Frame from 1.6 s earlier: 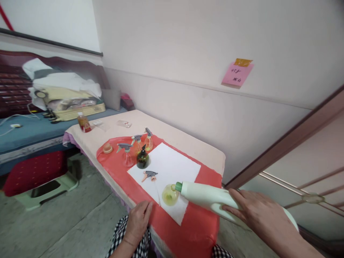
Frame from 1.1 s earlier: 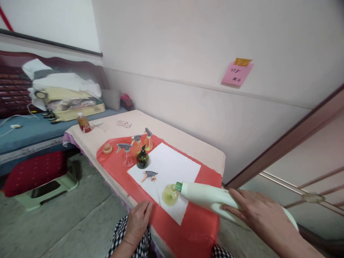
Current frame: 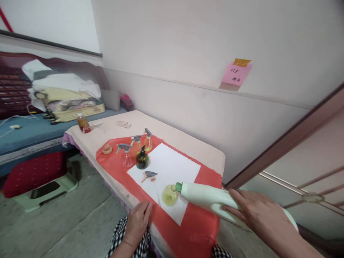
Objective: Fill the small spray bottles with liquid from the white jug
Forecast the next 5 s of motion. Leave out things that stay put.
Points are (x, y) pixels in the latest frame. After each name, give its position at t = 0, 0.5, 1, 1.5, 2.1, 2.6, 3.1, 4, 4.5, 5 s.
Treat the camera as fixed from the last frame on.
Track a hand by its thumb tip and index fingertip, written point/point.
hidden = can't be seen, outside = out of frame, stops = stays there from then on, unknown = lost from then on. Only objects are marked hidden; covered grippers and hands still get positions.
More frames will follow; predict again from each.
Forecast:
white detergent jug: (226, 203) (226, 203) (226, 203) (202, 182) (185, 168) (190, 173) stops
clear yellow spray bottle: (169, 196) (169, 196) (169, 196) (169, 196) (169, 196) (169, 196) (169, 196) (174, 205) (186, 223) (180, 222)
grey and peach spray head with tube: (150, 176) (150, 176) (150, 176) (150, 176) (150, 176) (150, 176) (152, 173) (148, 168) (166, 187) (164, 187)
left hand: (150, 204)/(151, 211) (150, 204)/(150, 212) (150, 204)/(151, 211) (151, 204)/(150, 213) (150, 203)/(151, 209) (151, 206)/(151, 212) (158, 175)/(155, 178) (160, 173)/(157, 173) (174, 198)/(174, 189) (176, 202)/(171, 188)

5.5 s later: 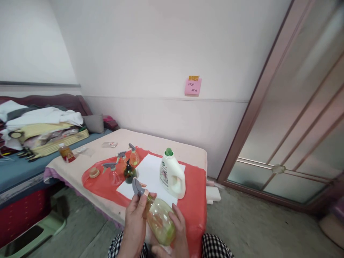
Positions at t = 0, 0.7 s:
right hand: (159, 238)/(169, 215) (165, 233)/(169, 206)

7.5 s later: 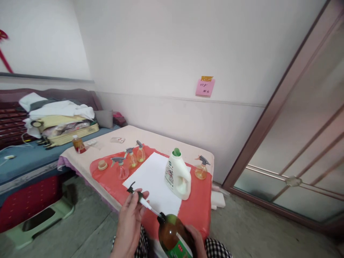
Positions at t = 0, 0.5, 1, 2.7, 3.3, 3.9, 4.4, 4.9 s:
white detergent jug: (178, 176) (178, 176) (178, 176) (209, 200) (208, 201) (208, 198) stops
black pump head with tube: (138, 196) (125, 203) (130, 212) (137, 211) stops
left hand: (136, 191)/(139, 190) (129, 198)/(127, 200) (135, 209)/(131, 207) (141, 209)/(139, 205) stops

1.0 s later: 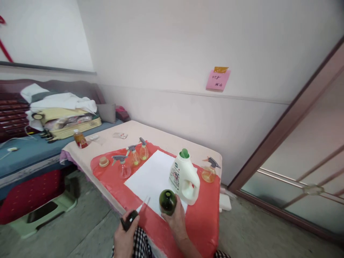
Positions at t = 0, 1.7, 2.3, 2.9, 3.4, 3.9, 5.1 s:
white detergent jug: (184, 178) (225, 215) (223, 216) (223, 212) (223, 210) stops
black pump head with tube: (131, 218) (138, 218) stops
left hand: (136, 215)/(132, 211) (143, 216)/(141, 210) stops

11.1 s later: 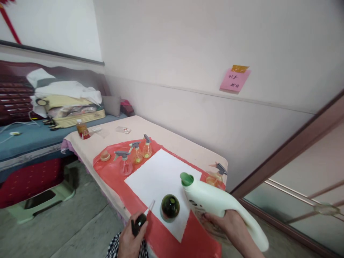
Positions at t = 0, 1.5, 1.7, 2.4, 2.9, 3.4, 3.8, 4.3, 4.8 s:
white detergent jug: (220, 210) (187, 171) stops
dark green bottle: (170, 207) (173, 211) (180, 225) outside outside outside outside outside outside
black pump head with tube: (140, 222) hidden (140, 236) (165, 255) (169, 241) (173, 240) (172, 234) (175, 234) (175, 230)
right hand: (208, 209)/(212, 203) (174, 223)/(178, 199) (180, 234)/(183, 208) outside/(194, 244) outside/(197, 257) outside outside outside/(191, 255) outside/(191, 246)

